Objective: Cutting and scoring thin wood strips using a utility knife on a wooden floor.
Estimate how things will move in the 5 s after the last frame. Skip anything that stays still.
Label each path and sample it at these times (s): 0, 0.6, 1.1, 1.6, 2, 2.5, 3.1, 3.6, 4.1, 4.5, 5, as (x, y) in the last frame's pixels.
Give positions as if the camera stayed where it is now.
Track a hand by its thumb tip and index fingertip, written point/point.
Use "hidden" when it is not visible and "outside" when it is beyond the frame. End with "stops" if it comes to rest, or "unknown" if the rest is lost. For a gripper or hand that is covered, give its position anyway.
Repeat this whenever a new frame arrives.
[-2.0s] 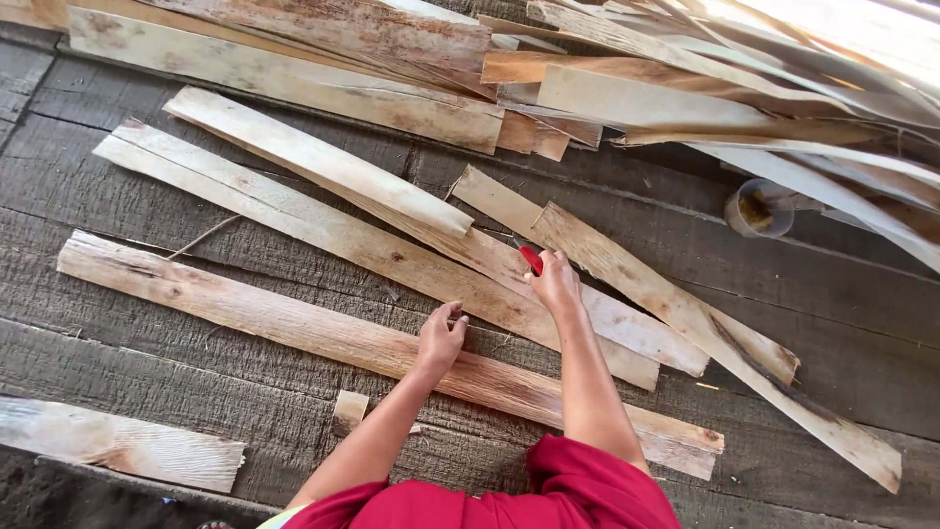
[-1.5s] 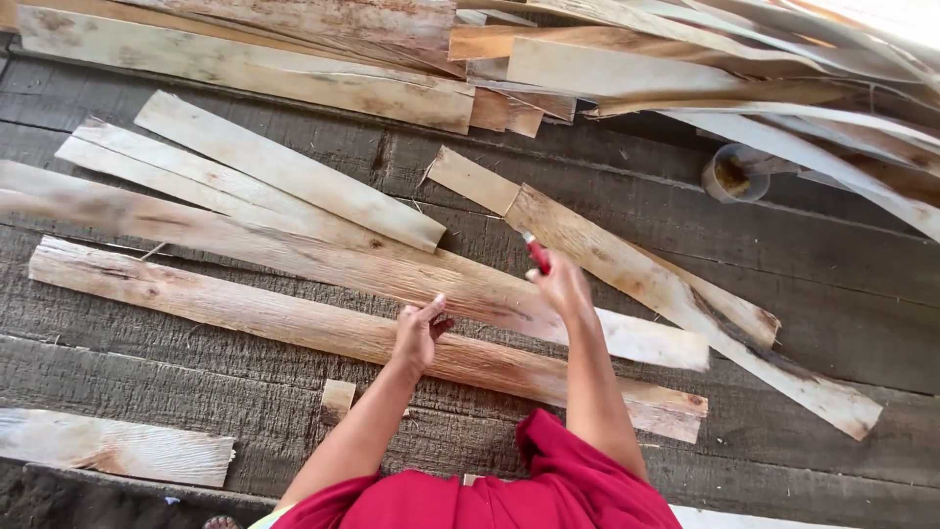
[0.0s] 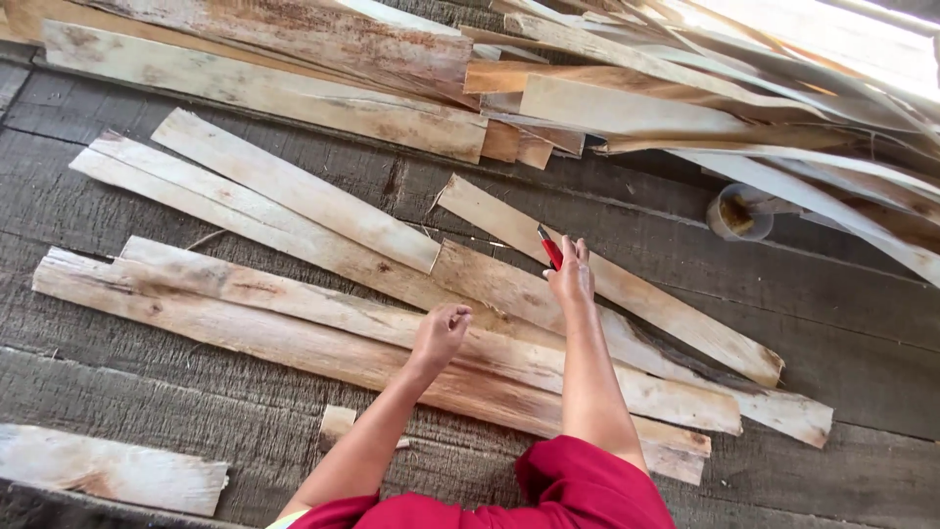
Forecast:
red utility knife: (551, 251) (544, 253) (557, 228) (525, 226) (500, 251) (478, 374) (494, 359) (474, 401) (511, 410) (505, 399) (522, 401)
long ridged wood strip with split end: (370, 361) (370, 361) (370, 361) (370, 361) (370, 361) (370, 361) (370, 361) (370, 361) (421, 379) (442, 399) (498, 404)
long pale wood strip with brown spots: (411, 331) (411, 331) (411, 331) (411, 331) (411, 331) (411, 331) (451, 338) (462, 319) stops
short cream wood strip: (297, 190) (301, 178) (295, 182) (278, 206) (205, 243) (359, 276) stops
short tan wood strip: (613, 281) (603, 289) (604, 267) (590, 270) (575, 313) (561, 336) stops
left hand: (468, 320)/(471, 313) (419, 270)/(423, 245) (425, 274)/(436, 245) (445, 279)/(449, 284) (459, 303)/(447, 305) (446, 420)/(457, 401) (425, 450)/(436, 427) (424, 436)/(426, 425) (445, 421)/(440, 410) (444, 430)/(434, 414) (477, 425)/(476, 420)
right hand: (545, 274)/(565, 239) (542, 274)/(548, 251) (569, 252)/(568, 231) (539, 255)/(540, 229) (519, 277)/(515, 260) (476, 392)/(484, 384) (494, 384)/(503, 367) (479, 427)/(490, 399) (532, 437)/(522, 408) (523, 425)/(509, 396) (540, 421)/(539, 403)

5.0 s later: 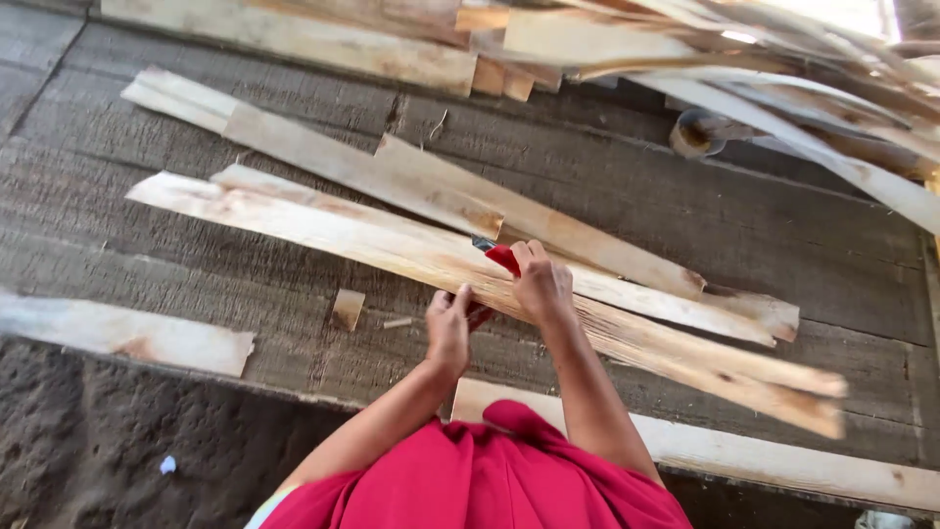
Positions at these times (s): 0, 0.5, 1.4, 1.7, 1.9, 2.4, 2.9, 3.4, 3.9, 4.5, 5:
red utility knife: (502, 257) (513, 274) (465, 283) (464, 275) (480, 271) (566, 266) (573, 308) (582, 340) (536, 318) (530, 320) (522, 345)
long ridged wood strip with split end: (485, 281) (408, 240) (300, 191) (310, 199) (312, 195) (292, 197) (300, 259) (329, 277) stops
left hand: (465, 287)/(465, 289) (410, 255)/(410, 253) (378, 232)/(363, 221) (356, 225)/(343, 220) (366, 222)/(357, 218) (381, 238)/(366, 232) (395, 287)/(395, 316) (499, 327)/(505, 296) (498, 333)/(513, 310) stops
right hand: (518, 275)/(516, 258) (502, 287)/(515, 274) (481, 295)/(486, 248) (492, 291)/(480, 234) (489, 287)/(496, 235) (554, 280)/(565, 264) (553, 323)/(563, 314) (581, 317)/(576, 327) (525, 317)/(532, 325) (519, 312)/(524, 317) (515, 344)/(522, 351)

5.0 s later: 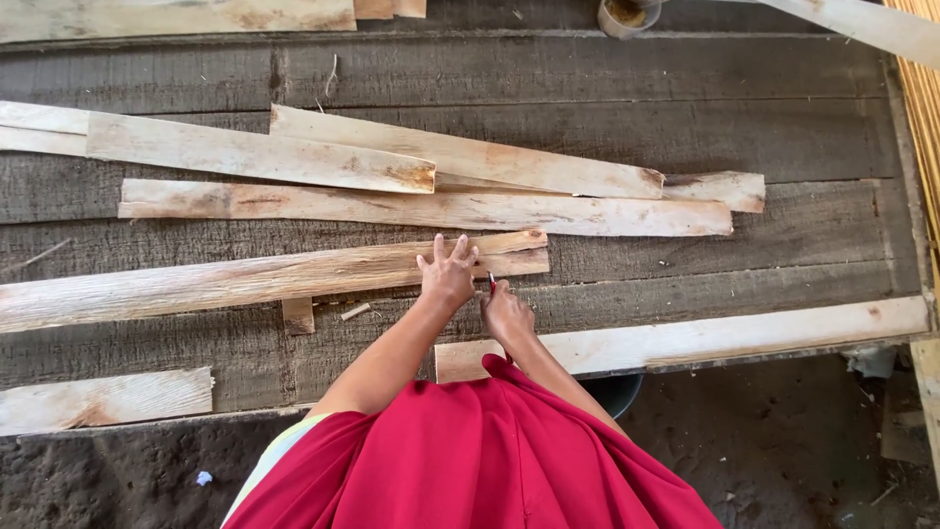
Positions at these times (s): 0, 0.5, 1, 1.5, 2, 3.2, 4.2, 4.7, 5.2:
red utility knife: (492, 295) (501, 267) (500, 281) (500, 305) (505, 311) (496, 314) (501, 281) (499, 303) (528, 291)
right hand: (484, 298)/(494, 301) (491, 267)/(496, 267) (482, 260)/(490, 260) (489, 283)/(491, 284) (489, 287)/(494, 289) (486, 292)/(487, 293) (483, 260)/(490, 260) (484, 285)/(490, 282) (522, 293)/(526, 297)

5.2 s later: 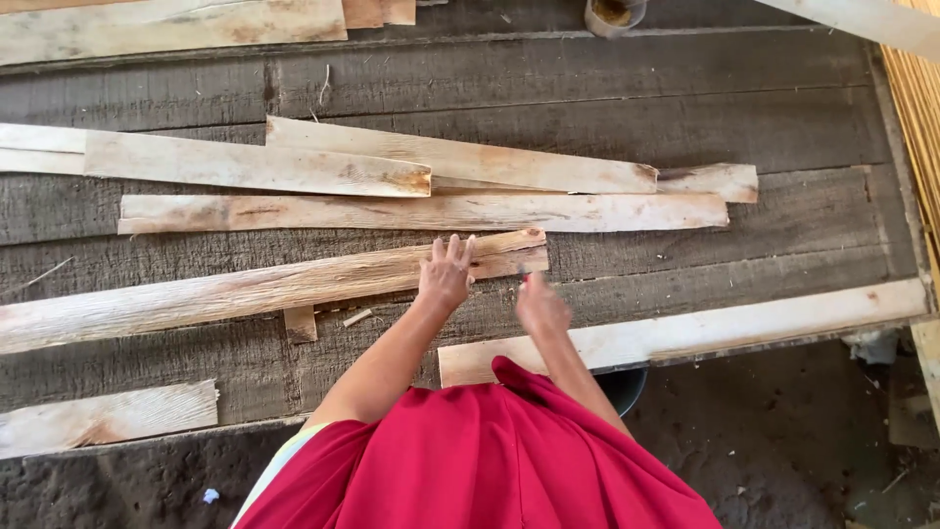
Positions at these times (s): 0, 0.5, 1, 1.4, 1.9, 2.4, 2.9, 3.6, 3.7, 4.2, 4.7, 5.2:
red utility knife: (527, 285) (606, 299) (606, 299) (606, 299) (606, 299) (606, 299) (606, 299) (606, 299) (606, 299) (606, 299) (601, 297) (563, 273)
long ridged wood strip with split end: (269, 288) (267, 300) (257, 305) (253, 307) (259, 300) (259, 290) (262, 294) (263, 296) (262, 294) (261, 289) (270, 294) (269, 303)
small narrow wood offcut: hidden hidden hidden hidden hidden (504, 287) (502, 284) (502, 284) (502, 284) (513, 273) (528, 254) (528, 254)
left hand: (470, 280)/(469, 243) (489, 252)/(481, 244) (497, 251)/(484, 243) (488, 258)/(481, 241) (486, 247)/(485, 229) (480, 229)/(478, 208) (492, 233)/(490, 210) (494, 250)/(491, 213) (484, 250)/(480, 219) (482, 262)/(471, 218) (481, 283)/(476, 220) (464, 292)/(465, 246)
right hand: (521, 289)/(525, 293) (552, 232)/(552, 235) (543, 218)/(541, 238) (540, 216)/(543, 232) (524, 243)/(539, 247) (538, 247)/(539, 258) (512, 255)/(512, 245) (516, 245)/(514, 245) (527, 248)/(514, 248) (509, 273)/(513, 277) (567, 276)/(573, 260) (537, 262)/(539, 246)

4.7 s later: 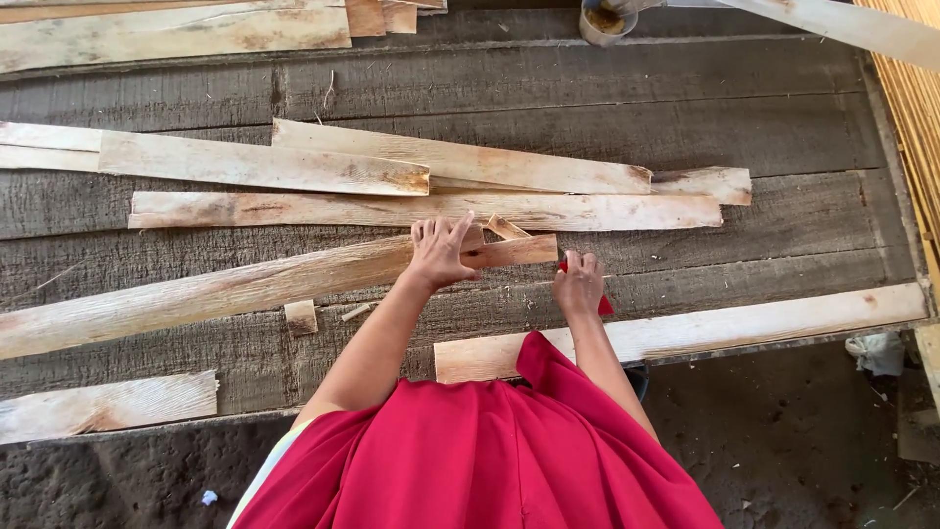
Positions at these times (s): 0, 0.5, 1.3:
red utility knife: (587, 287) (545, 256) (466, 321)
long ridged wood strip with split end: (267, 284) (267, 294) (234, 294)
left hand: (474, 277)/(470, 216) (458, 288)/(460, 243) (474, 265)/(472, 207)
right hand: (560, 274)/(567, 259) (529, 258)/(531, 242) (478, 259)/(480, 265)

